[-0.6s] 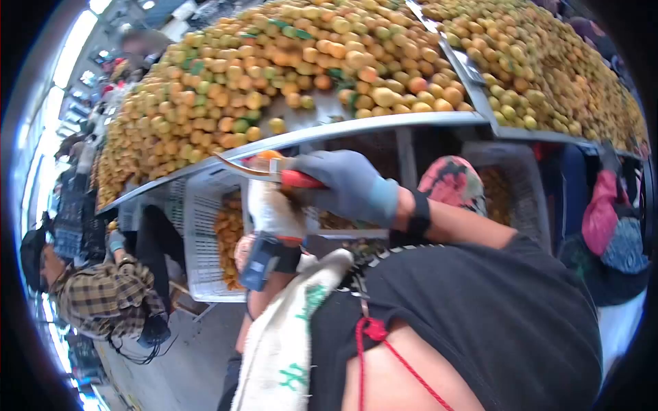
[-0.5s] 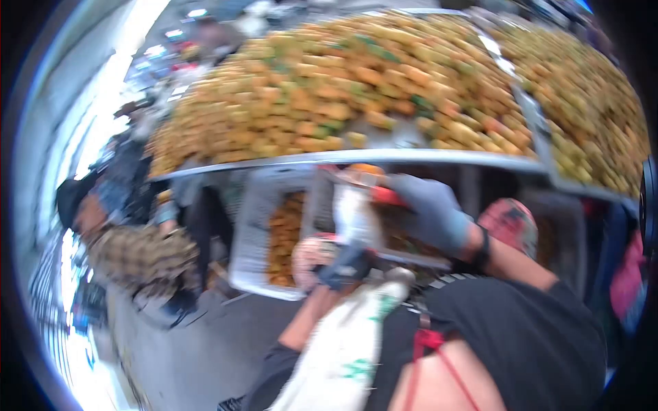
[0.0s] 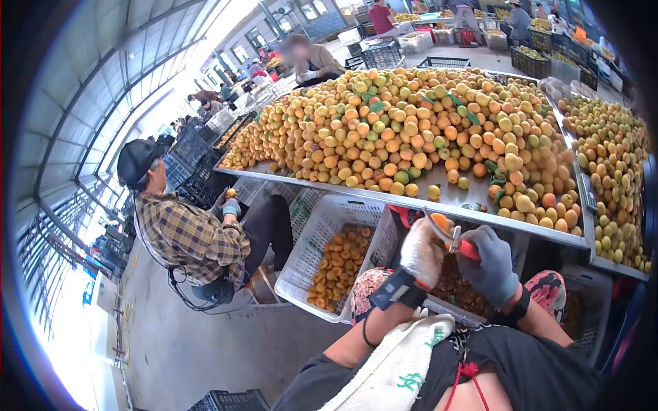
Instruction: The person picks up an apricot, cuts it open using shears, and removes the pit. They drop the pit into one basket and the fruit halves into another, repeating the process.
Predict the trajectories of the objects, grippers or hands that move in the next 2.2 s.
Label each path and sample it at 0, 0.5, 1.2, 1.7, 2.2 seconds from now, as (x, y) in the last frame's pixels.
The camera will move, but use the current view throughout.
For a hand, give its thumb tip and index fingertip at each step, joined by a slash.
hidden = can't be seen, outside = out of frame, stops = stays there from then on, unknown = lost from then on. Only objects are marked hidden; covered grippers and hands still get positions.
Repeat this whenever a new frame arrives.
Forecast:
red-handled curved cutting tool: (454, 244) (464, 238) (483, 226) (459, 223) (478, 230)
orange apricot: (439, 223) (465, 229) (471, 242) (459, 255) (355, 241)
left hand: (427, 217)/(440, 219) (465, 235)/(468, 230) (470, 240)/(473, 245) (458, 238)/(465, 252) (352, 221)/(343, 222)
right hand: (461, 256)/(465, 239) (475, 249)/(475, 233) (478, 235)/(470, 234) (461, 245)/(472, 241) (481, 247)/(482, 244)

